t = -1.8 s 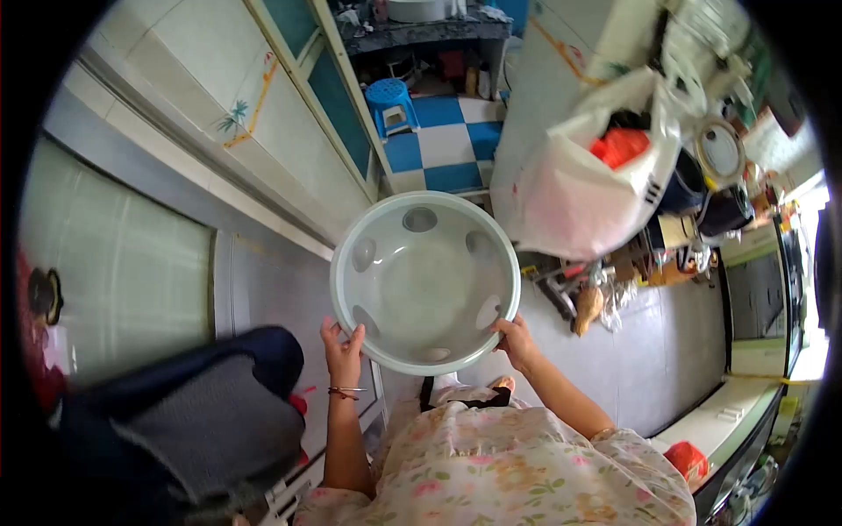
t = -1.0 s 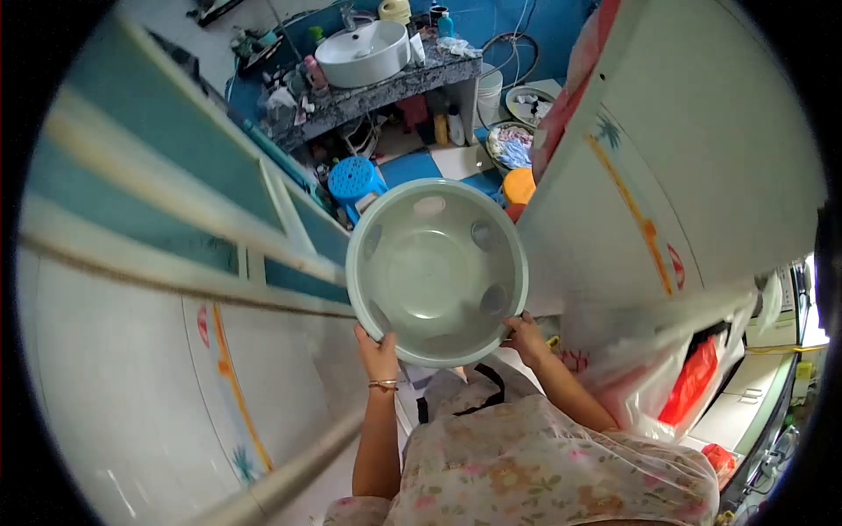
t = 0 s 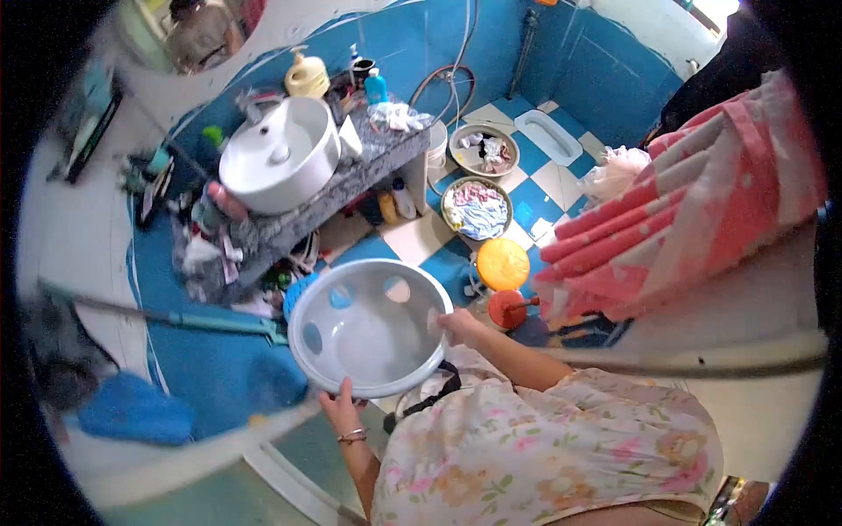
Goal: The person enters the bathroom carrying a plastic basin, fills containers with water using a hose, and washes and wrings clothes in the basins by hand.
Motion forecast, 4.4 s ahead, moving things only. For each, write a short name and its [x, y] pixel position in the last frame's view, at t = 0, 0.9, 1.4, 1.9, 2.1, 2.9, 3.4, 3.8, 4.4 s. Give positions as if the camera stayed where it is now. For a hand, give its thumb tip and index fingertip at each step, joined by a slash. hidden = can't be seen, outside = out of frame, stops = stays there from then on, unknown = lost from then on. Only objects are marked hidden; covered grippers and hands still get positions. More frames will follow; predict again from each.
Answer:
pale grey plastic basin with spots: [370, 327] [558, 133] [567, 97] [536, 124] [537, 142] [544, 192] stops
grey corrugated hose: hidden [430, 111] [430, 111] [430, 111] [430, 111] [411, 142] [410, 145] [419, 130] hidden
left hand: [348, 380]/[332, 381] [421, 136]/[419, 137] [428, 155]/[426, 159] [456, 182]/[448, 187] [455, 177]/[446, 180] [434, 186]/[426, 200] [436, 175]/[432, 181] [450, 161]/[446, 160] unknown
right hand: [437, 320]/[438, 320] [559, 145]/[549, 147] [558, 100]/[552, 105] [545, 125]/[538, 131] [546, 140]/[540, 145] [526, 195]/[523, 200] [496, 157]/[497, 153] [463, 94]/[456, 85] unknown

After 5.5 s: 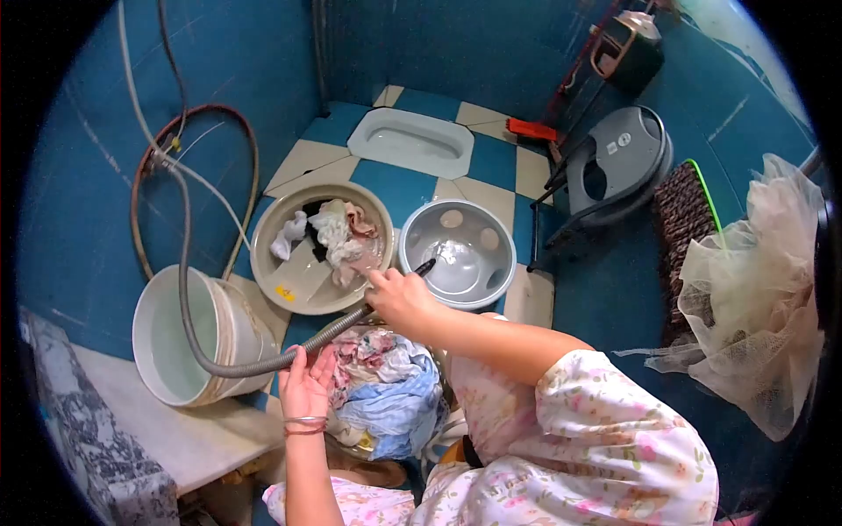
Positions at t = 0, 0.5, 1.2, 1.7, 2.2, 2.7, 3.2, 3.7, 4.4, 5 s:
pale grey plastic basin with spots: [457, 254] [457, 254] [461, 249] [484, 225] [487, 249] [477, 228] [458, 275] stops
grey corrugated hose: [191, 338] [197, 324] [201, 322] [199, 341] [172, 375] [148, 377] [151, 372] [155, 348] [158, 342] [151, 372]
left hand: [298, 352]/[306, 348] [305, 349]/[308, 340] [300, 339]/[308, 328] [292, 340]/[289, 334] [224, 387]/[214, 383] [214, 408]/[202, 409] [199, 385]/[193, 390] [162, 363]/[155, 374] [182, 365]/[167, 374] [248, 406]/[224, 419]
right hand: [391, 307]/[384, 296] [480, 307]/[479, 312] [486, 267]/[489, 269] [473, 248]/[481, 247] [495, 246]/[505, 244] [501, 227]/[508, 228] [490, 335]/[487, 339] [491, 355]/[489, 359] [495, 360]/[493, 364] [561, 271]/[556, 267]

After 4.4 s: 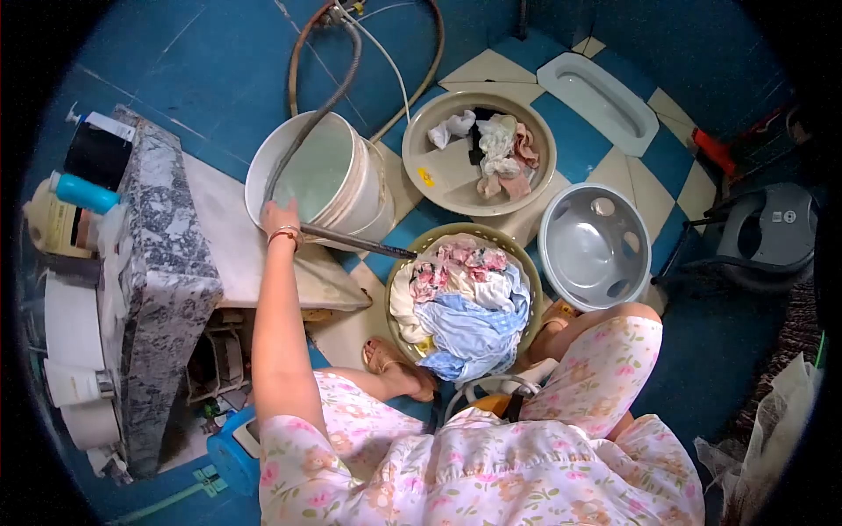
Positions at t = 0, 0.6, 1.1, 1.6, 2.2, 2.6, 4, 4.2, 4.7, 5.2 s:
grey corrugated hose: [278, 174] [251, 201] [256, 193] [267, 168] [276, 172] [267, 177] [247, 207] [246, 210] [247, 201] [247, 201]
left hand: [293, 199]/[272, 202] [338, 258]/[308, 261] [356, 262]/[350, 267] [297, 192]/[294, 208] [299, 200]/[298, 220] [325, 214]/[316, 197] [320, 260]/[320, 240] [319, 260]/[319, 240] [368, 295]/[363, 290] [423, 311]/[407, 296]
right hand: [579, 344]/[574, 346] [684, 298]/[682, 291] [652, 275]/[651, 269] [643, 276]/[643, 271] [645, 274]/[644, 273] [645, 276]/[644, 274] [631, 284]/[636, 277] unknown

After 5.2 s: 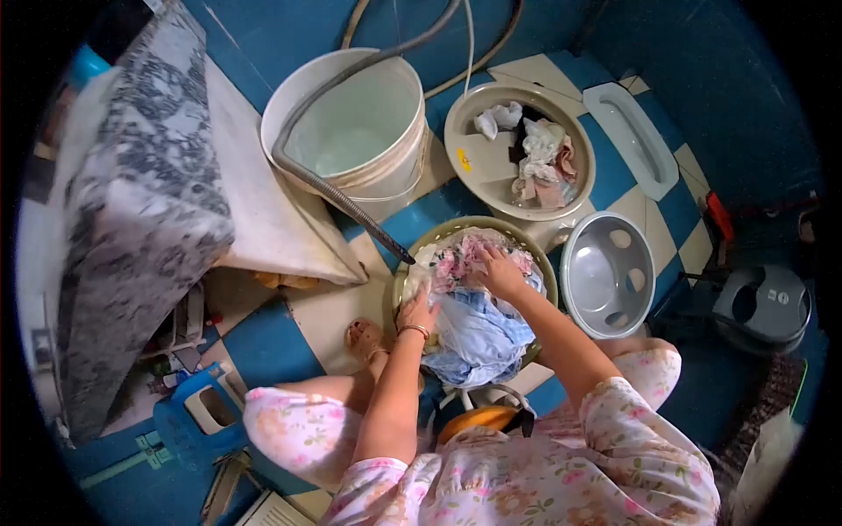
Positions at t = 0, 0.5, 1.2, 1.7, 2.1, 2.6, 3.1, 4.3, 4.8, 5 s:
grey corrugated hose: [293, 116] [293, 116] [293, 116] [281, 105] [280, 95] [297, 96] [292, 100] [297, 109] [296, 121] [295, 122]
left hand: [438, 304]/[422, 283] [446, 330]/[436, 338] [386, 279]/[378, 279] [372, 259]/[360, 254] [348, 217]/[325, 203] [350, 190]/[321, 189] [367, 190]/[335, 189] [384, 199]/[383, 190] [368, 197]/[377, 195] [368, 198]/[376, 196]
right hand: [473, 276]/[477, 251] [440, 299]/[441, 280] [369, 241]/[366, 229] [327, 215]/[338, 207] [325, 192]/[336, 187] [405, 202]/[408, 198] [372, 219]/[370, 201] [376, 154]/[373, 139] [384, 187]/[387, 179] [389, 189]/[386, 176]

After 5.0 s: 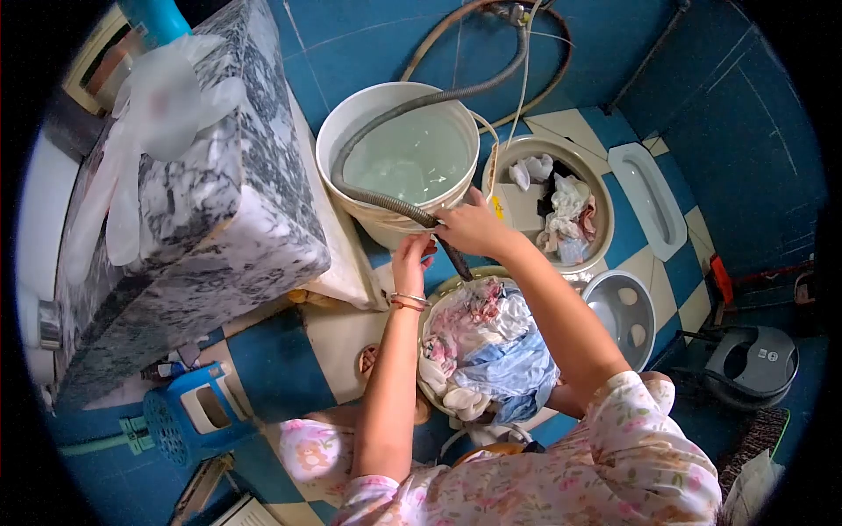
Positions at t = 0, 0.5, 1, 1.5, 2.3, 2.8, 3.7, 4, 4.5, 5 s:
olive green laundry basin: [492, 346] [492, 346] [489, 344] [479, 321] [486, 324] [485, 337] [479, 329] [490, 343] [479, 313] [467, 311]
left hand: [422, 237]/[428, 235] [424, 238]/[425, 231] [429, 361]/[410, 365] [408, 314]/[402, 325] [434, 328]/[405, 320] [451, 351]/[434, 342] [470, 378]/[453, 377] [457, 343]/[440, 341] [442, 244]/[423, 241] [424, 267]/[409, 266]
right hand: [444, 232]/[440, 218] [511, 240]/[508, 224] [557, 334]/[565, 341] [556, 328]/[557, 330] [564, 314]/[566, 306] [595, 327]/[599, 314] [543, 376]/[548, 359] [501, 317]/[507, 308] [455, 241]/[455, 225] [415, 230]/[423, 227]

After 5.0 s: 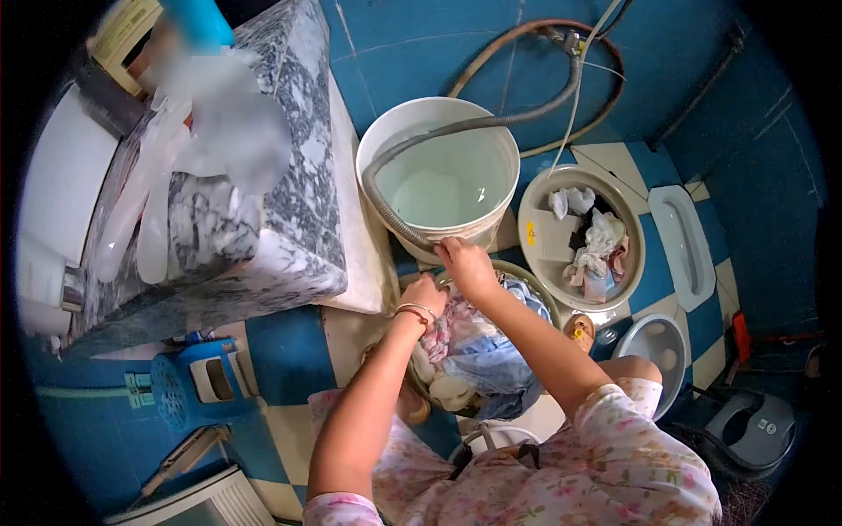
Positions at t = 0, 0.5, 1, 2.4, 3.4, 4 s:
grey corrugated hose: [380, 160] [379, 152] [379, 152] [385, 161] [394, 148] [411, 120]
olive green laundry basin: [478, 337] [477, 340] [490, 333] [500, 332] stops
left hand: [444, 288]/[430, 283] [436, 298]/[425, 299] [443, 283]/[431, 277] [469, 260]/[458, 244] [485, 279]/[473, 263] [470, 295]/[462, 274]
right hand: [441, 251]/[449, 249] [504, 266]/[504, 262] [498, 275]/[500, 268] [433, 148]/[439, 168] [472, 184]/[467, 195] [361, 175]/[360, 177]

